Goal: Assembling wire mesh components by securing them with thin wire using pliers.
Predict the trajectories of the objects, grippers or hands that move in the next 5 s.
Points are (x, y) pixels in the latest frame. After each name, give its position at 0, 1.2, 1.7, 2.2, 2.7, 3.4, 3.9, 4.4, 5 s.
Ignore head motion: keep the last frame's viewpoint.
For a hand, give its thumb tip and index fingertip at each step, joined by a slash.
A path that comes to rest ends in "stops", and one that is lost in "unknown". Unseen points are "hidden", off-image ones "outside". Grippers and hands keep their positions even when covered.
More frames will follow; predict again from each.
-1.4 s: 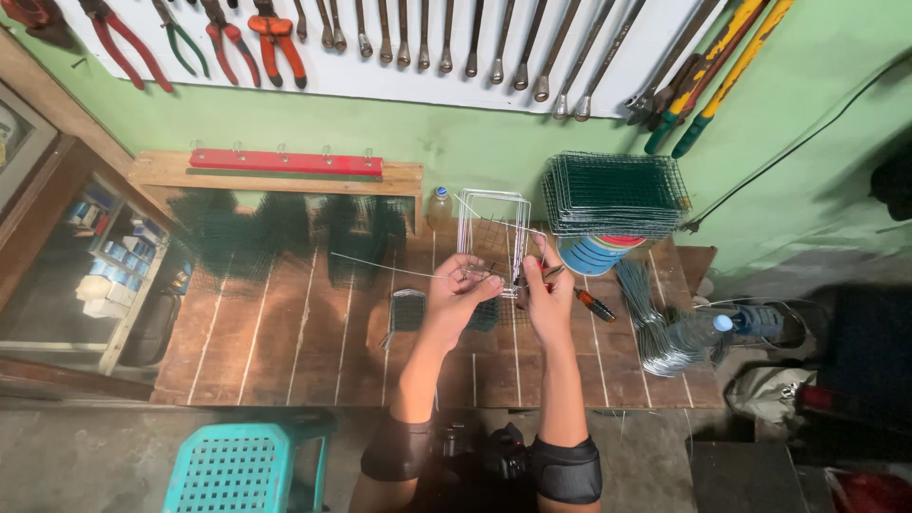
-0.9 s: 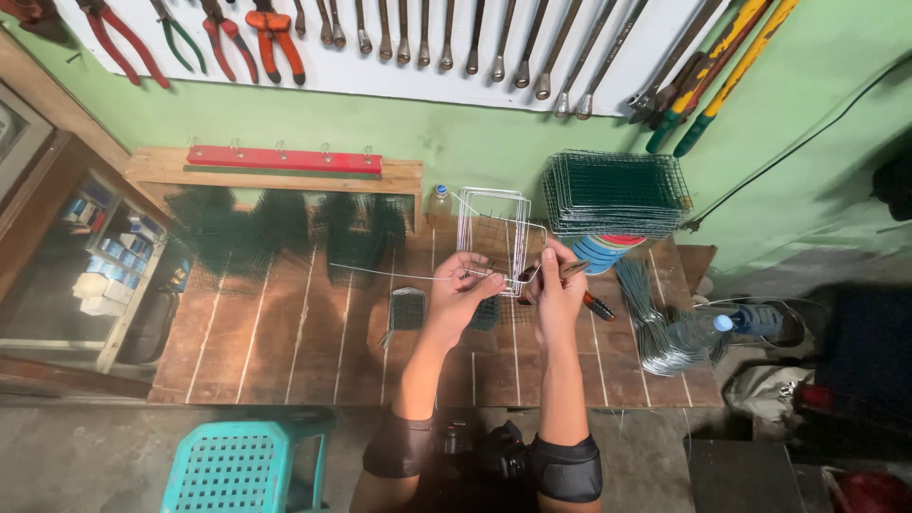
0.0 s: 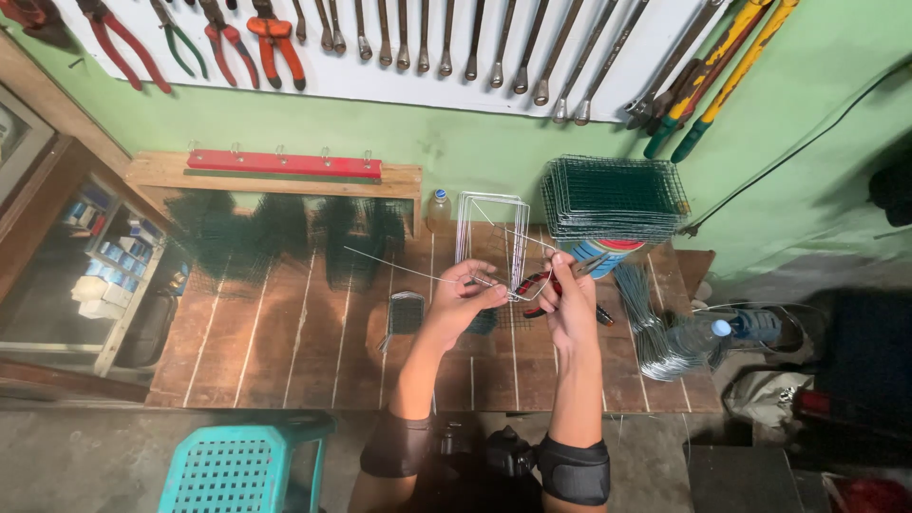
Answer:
red-handled pliers: (540, 285) (532, 286) (534, 283) (530, 279) (537, 277) (561, 258) (531, 279) (535, 283) (547, 287)
bent wire frame with small mesh panel: (499, 256) (481, 249) (481, 247) (480, 247) (482, 246) (489, 241) (492, 232) stops
left hand: (501, 290)/(496, 271) (479, 267)/(468, 251) (480, 270)/(467, 241) (477, 269)/(462, 243) (481, 271)/(467, 245) (463, 261)/(436, 227) (488, 269)/(476, 237) (498, 270)/(487, 249) (502, 267)/(493, 251)
right hand: (559, 258)/(552, 255) (521, 289)/(510, 266) (532, 295)/(511, 268) (511, 280)/(505, 265) (511, 275)/(513, 266) (533, 245)/(535, 241) (522, 288)/(512, 264) (529, 295)/(519, 267) (513, 270)/(538, 261)

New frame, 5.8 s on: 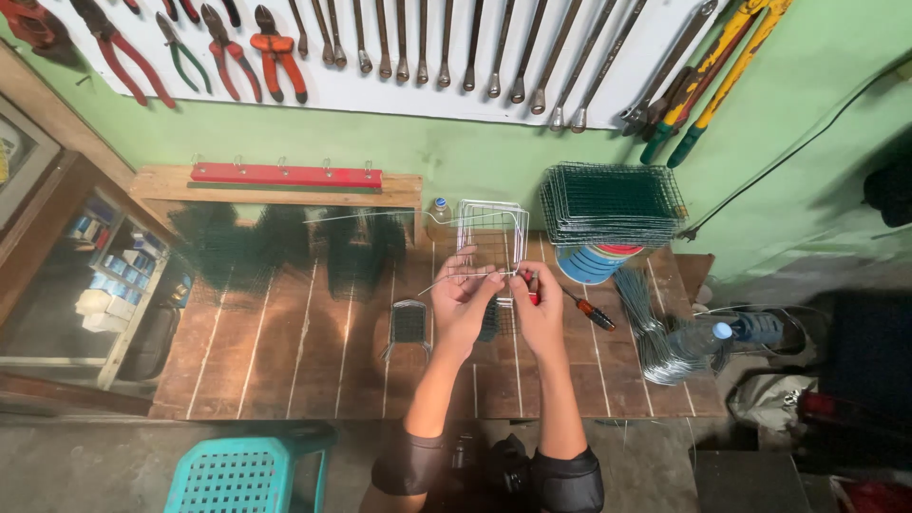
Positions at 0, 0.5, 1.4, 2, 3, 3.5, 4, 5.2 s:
red-handled pliers: (532, 289) (541, 276) (537, 277) (531, 280) (514, 292) (510, 290) (535, 270) (535, 293)
left hand: (496, 278)/(480, 252) (499, 288)/(483, 257) (497, 288)/(496, 269) (495, 287)/(491, 265) (490, 283)/(484, 261) (485, 277)/(476, 256) (493, 284)/(489, 256) (498, 283)/(492, 261)
right hand: (513, 278)/(515, 270) (507, 295)/(527, 271) (507, 297)/(524, 265) (507, 282)/(517, 279) (502, 283)/(501, 292) (495, 285)/(502, 292) (507, 297)/(531, 277) (516, 290)/(526, 275)

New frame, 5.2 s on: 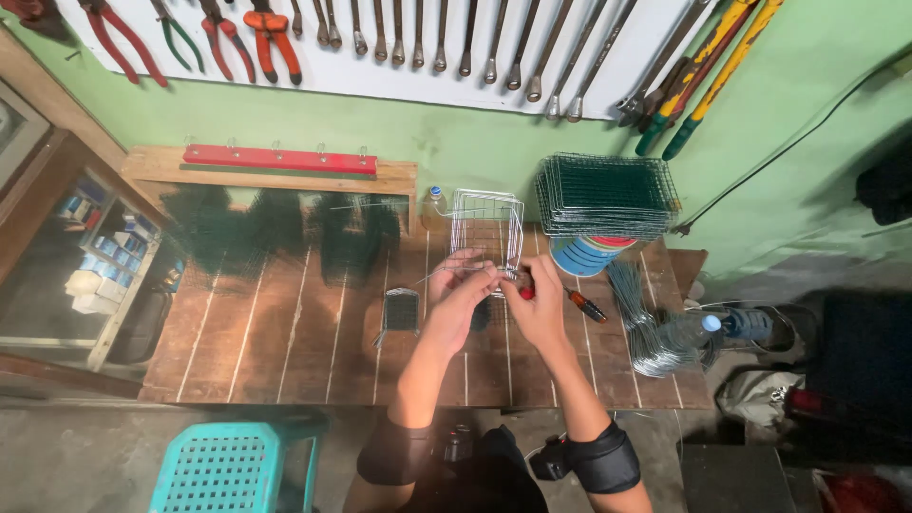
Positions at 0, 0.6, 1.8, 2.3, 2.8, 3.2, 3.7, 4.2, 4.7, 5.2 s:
red-handled pliers: (523, 284) (526, 298) (499, 279) (500, 280) (501, 278) (498, 277) (525, 282) (551, 287) (536, 267) (515, 280)
bent wire frame with small mesh panel: (480, 242) (481, 245) (473, 240) (474, 245) (476, 244) (472, 246) (472, 244) (492, 260) (473, 272) (475, 228)
left hand: (486, 272)/(481, 251) (492, 276)/(484, 257) (481, 268)/(469, 252) (484, 273)/(475, 257) (489, 275)/(478, 259) (482, 273)/(472, 261) (484, 271)/(475, 256) (476, 288)/(466, 242) (438, 268)/(436, 232) (480, 272)/(470, 239)
right hand: (504, 280)/(515, 265) (507, 289)/(506, 277) (497, 278)/(486, 278) (497, 276)/(487, 281) (500, 274)/(488, 286) (495, 274)/(487, 293) (496, 275)/(487, 303) (541, 251)/(535, 264) (514, 247)/(515, 262) (518, 248)/(505, 258)

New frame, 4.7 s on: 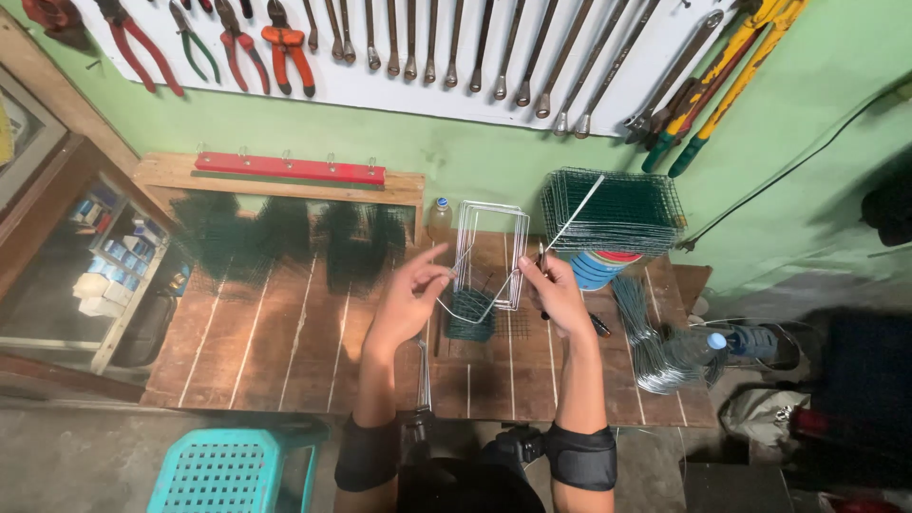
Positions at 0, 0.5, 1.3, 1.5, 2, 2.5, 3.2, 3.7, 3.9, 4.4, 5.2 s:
red-handled pliers: (544, 282) (523, 294) (523, 300) (530, 299) (550, 298) (551, 295) (524, 301) (529, 289) (532, 286) (548, 258) (540, 269)
bent wire frame with small mesh panel: (482, 285) (484, 242) (481, 251) (485, 246) (490, 242) (492, 243) (473, 262) (481, 252) (477, 239) (484, 247) (487, 252)
left hand: (447, 281)/(446, 245) (488, 285)/(479, 253) (494, 285)/(485, 258) (501, 282)/(490, 255) (511, 272)/(499, 248) (516, 273)/(501, 248) (494, 286)/(490, 266) (501, 278)/(492, 258) (497, 270)/(482, 239) (508, 282)/(495, 245) (510, 286)/(497, 249)
right hand: (523, 261)/(523, 276) (527, 262)/(513, 272) (517, 281)/(506, 288) (523, 280)/(513, 287) (526, 287)/(526, 276) (525, 280)/(526, 273) (507, 288)/(506, 286) (516, 279)/(512, 275) (528, 285)/(525, 267) (520, 283)/(535, 251) (519, 284)/(527, 267)

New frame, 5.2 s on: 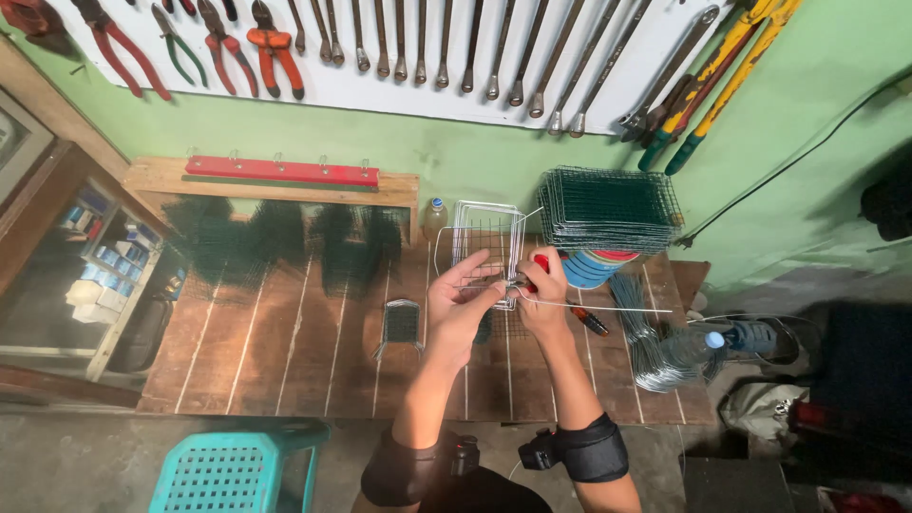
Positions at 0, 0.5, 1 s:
red-handled pliers: (532, 271) (514, 294) (505, 295)
right hand: (510, 287)/(518, 269) (511, 285)/(509, 293) (501, 294)/(495, 291)

